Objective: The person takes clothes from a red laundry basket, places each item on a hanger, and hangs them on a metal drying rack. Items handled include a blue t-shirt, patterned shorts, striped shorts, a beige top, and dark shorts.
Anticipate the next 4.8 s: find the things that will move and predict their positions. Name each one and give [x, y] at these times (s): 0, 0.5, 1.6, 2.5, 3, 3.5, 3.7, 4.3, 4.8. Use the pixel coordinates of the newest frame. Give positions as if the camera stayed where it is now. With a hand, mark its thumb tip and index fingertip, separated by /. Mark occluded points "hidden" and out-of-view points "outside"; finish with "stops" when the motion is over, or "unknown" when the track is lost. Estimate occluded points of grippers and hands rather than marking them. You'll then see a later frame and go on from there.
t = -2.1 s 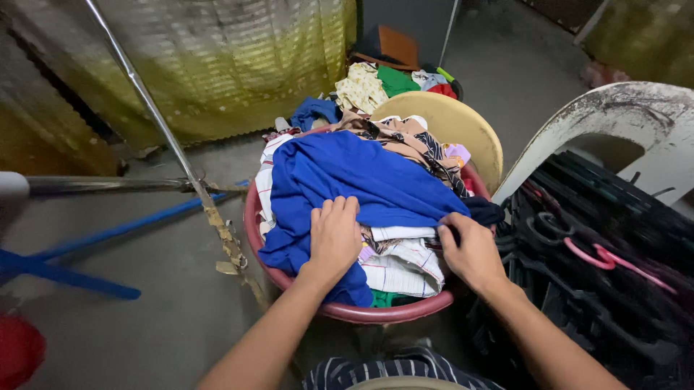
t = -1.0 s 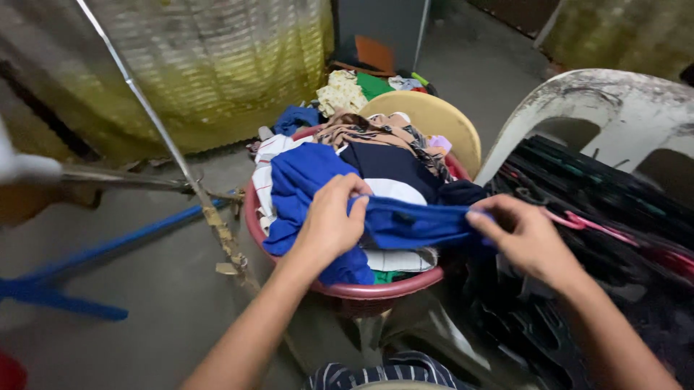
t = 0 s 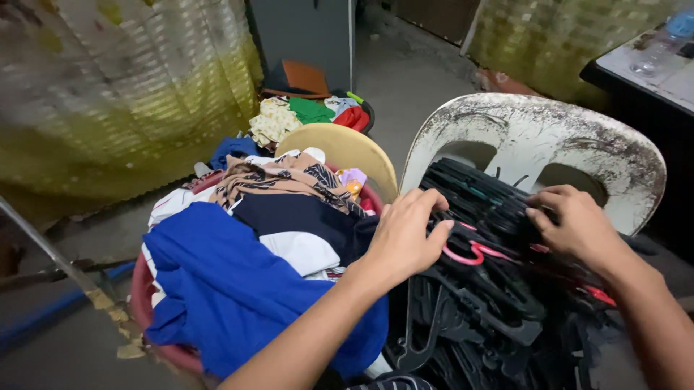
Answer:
blue t-shirt: [244, 292] [244, 292] [244, 292] [220, 295] [248, 274] [227, 232] [218, 224] [183, 221] [214, 255]
black plastic hanger: [531, 217] [526, 199] [318, 253] [239, 247] [272, 180] [293, 182] [304, 149] [263, 158] [278, 191]
left hand: [450, 225]/[444, 212] [444, 219]/[439, 208] [224, 259]/[219, 233] [204, 273]/[210, 267] [243, 213]/[257, 207] [178, 126]/[193, 140] [123, 95]/[121, 128] [28, 66]/[3, 111] [83, 219]/[100, 206]
right hand: [530, 213]/[528, 206] [524, 181]/[525, 183] [310, 241]/[309, 241] [241, 247]/[250, 228] [263, 175]/[277, 152] [294, 189]/[302, 180] [304, 158]/[316, 153] [268, 169]/[260, 162] [285, 197]/[291, 203]

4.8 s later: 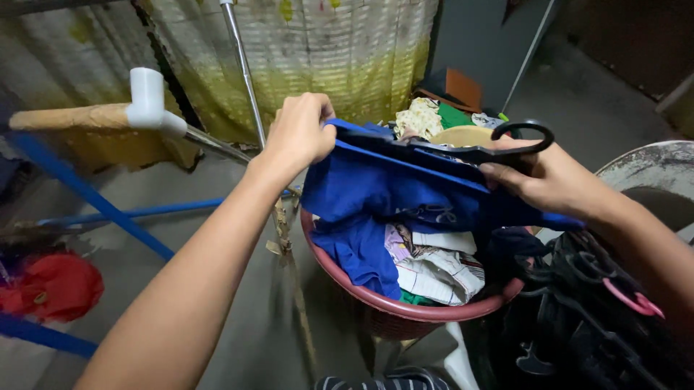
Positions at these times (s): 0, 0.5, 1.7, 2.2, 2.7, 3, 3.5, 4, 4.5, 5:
blue t-shirt: [396, 195] [411, 200] [441, 193] [428, 215] [348, 305] [258, 330] outside outside outside outside
black plastic hanger: [477, 160] [447, 129] [471, 116] [421, 139] [328, 194] [94, 263] outside outside [2, 320] [4, 316]
left hand: [321, 130]/[331, 126] [398, 130]/[392, 99] [384, 140]/[376, 147] [329, 178]/[338, 177] [184, 266]/[209, 261] outside outside outside outside outside
right hand: [482, 167]/[484, 176] [438, 137]/[423, 126] [478, 122]/[473, 126] [560, 196]/[531, 148] unknown

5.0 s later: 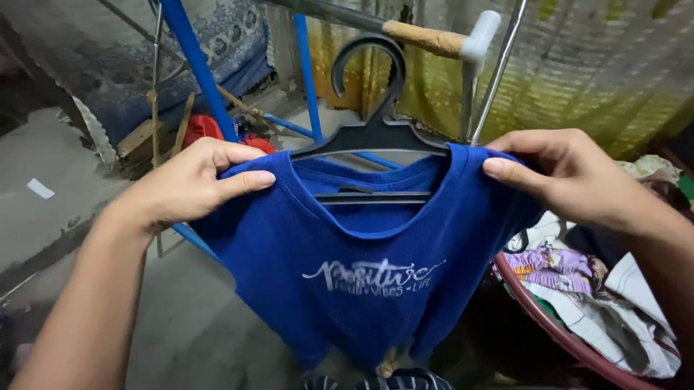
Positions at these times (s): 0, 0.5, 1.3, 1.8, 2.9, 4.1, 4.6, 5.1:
blue t-shirt: [363, 260] [339, 237] [279, 200] [348, 195] [450, 99] [452, 117] [450, 112] [455, 116]
black plastic hanger: [374, 141] [329, 127] [256, 102] [330, 83] outside outside outside [495, 3]
left hand: [274, 179]/[293, 186] [248, 153]/[270, 153] [224, 115]/[243, 119] [286, 77]/[295, 71] [324, 40]/[335, 35] [322, 53]/[333, 45] [325, 69]/[333, 72] [330, 59]/[341, 50]
right hand: [487, 165]/[474, 172] [462, 148]/[450, 138] [379, 186]/[373, 194] [414, 150]/[413, 167] [518, 23]/[515, 42] [522, 37]/[520, 51] [509, 41]/[508, 54] [505, 59]/[506, 71]

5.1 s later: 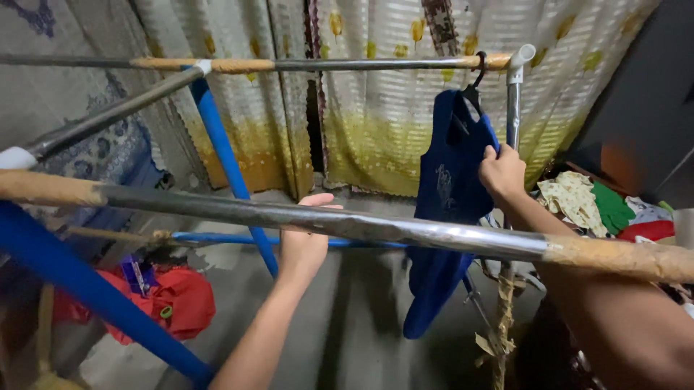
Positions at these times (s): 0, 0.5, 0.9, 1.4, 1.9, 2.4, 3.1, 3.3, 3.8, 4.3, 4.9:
blue t-shirt: [450, 206] [454, 202] [453, 197] [453, 206] [456, 231] stops
black plastic hanger: [472, 97] [483, 95] [481, 92] [488, 102] [488, 102] hidden hidden hidden hidden hidden hidden
left hand: [323, 215]/[332, 198] [331, 221]/[340, 203] [332, 230]/[347, 229] [342, 250]/[353, 235] [396, 308]/[396, 281] outside/[433, 362] outside outside outside outside outside
right hand: [491, 145]/[490, 153] [500, 144]/[500, 153] [493, 160]/[500, 155] [476, 217]/[483, 195] [479, 298]/[471, 270] outside/[496, 354] outside outside outside outside outside

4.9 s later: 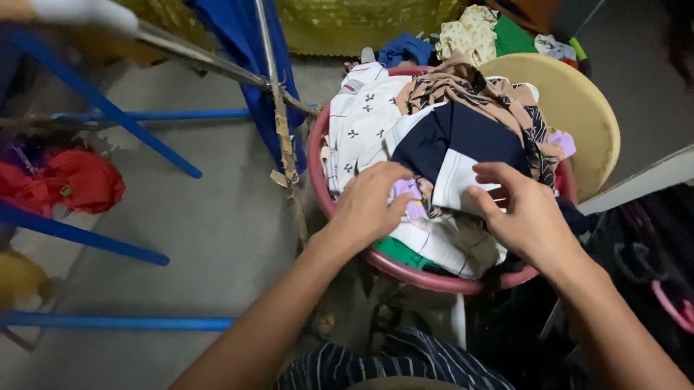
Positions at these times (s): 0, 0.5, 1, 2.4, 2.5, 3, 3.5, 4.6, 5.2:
purple patterned shorts: [408, 197] [402, 202] [407, 206] [167, 261] [183, 255] [306, 287] [451, 228] [497, 246] [510, 252]
left hand: [405, 196]/[409, 175] [395, 214]/[391, 207] [408, 209]/[398, 209] [2, 179]/[11, 155] [45, 176]/[46, 159] [180, 158]/[175, 130] [326, 87]/[326, 77] [517, 172]/[511, 170] [527, 181]/[523, 178]
right hand: [473, 191]/[472, 175] [427, 203]/[416, 196] [437, 211]/[424, 177] [368, 168]/[350, 153] [377, 180]/[358, 160] [458, 269]/[434, 216] outside outside outside

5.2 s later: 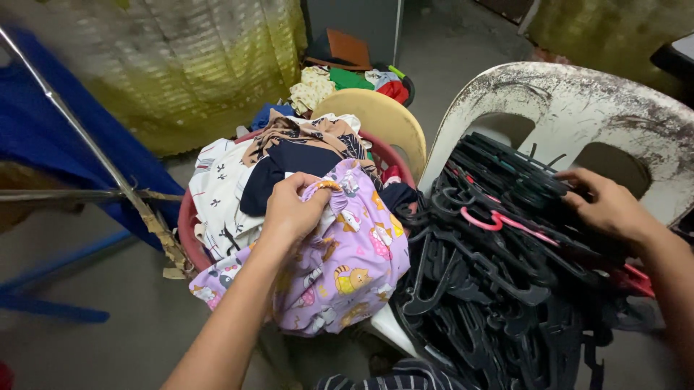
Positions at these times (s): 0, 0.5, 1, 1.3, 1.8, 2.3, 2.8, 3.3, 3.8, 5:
purple patterned shorts: [336, 251] [322, 254] [293, 249] [297, 247] [280, 246] [258, 266] [193, 319] [103, 369] [49, 380] outside
black plastic hanger: [558, 190] [566, 144] [326, 78] [248, 86] [231, 152] [236, 185] [125, 228] [8, 254] outside outside
left hand: [326, 192]/[326, 190] [288, 185]/[288, 184] [206, 174]/[203, 174] [206, 168]/[200, 160] [140, 183]/[143, 178] [56, 246]/[64, 243] outside/[0, 307] outside outside outside
right hand: [568, 196]/[558, 181] [572, 149]/[574, 131] [355, 86]/[363, 100] [262, 86]/[269, 93] [253, 146]/[258, 151] [262, 180]/[281, 190] [145, 219]/[170, 224] [173, 207]/[183, 211] [141, 157]/[157, 164] outside

